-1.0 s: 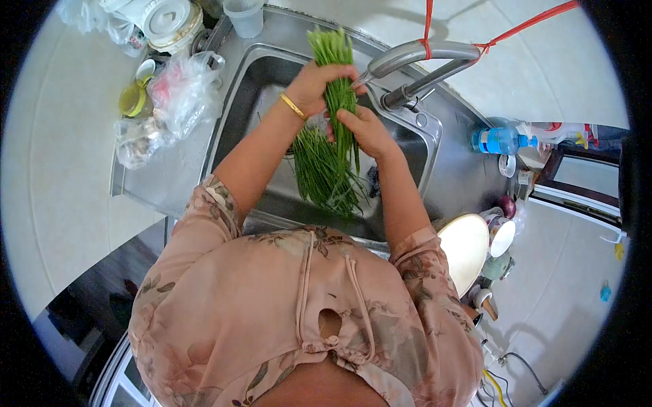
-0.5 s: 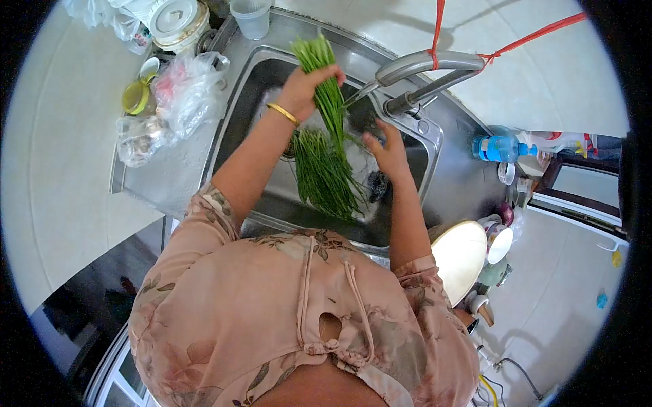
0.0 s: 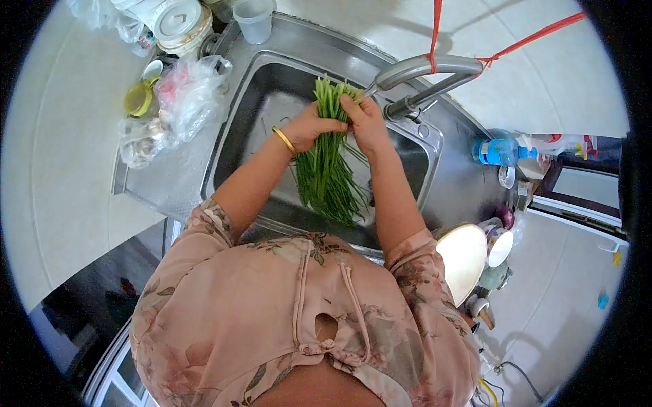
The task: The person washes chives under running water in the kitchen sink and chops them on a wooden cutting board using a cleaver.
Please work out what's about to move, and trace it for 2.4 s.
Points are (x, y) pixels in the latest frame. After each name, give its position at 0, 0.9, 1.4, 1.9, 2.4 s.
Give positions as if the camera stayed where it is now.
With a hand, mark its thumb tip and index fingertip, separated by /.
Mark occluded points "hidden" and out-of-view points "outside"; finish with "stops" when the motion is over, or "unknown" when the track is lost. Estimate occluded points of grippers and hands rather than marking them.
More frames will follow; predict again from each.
bunch of green chives: (329, 137) (329, 143) (341, 118) (338, 134) (332, 142)
left hand: (345, 126)/(350, 107) (349, 138)/(352, 135) (353, 94)/(356, 88) (352, 116)/(360, 111) (346, 134)/(355, 125)
right hand: (343, 97)/(338, 96) (329, 104)/(329, 92) (349, 110)/(350, 112) (351, 132)/(350, 128) (340, 93)/(337, 78)

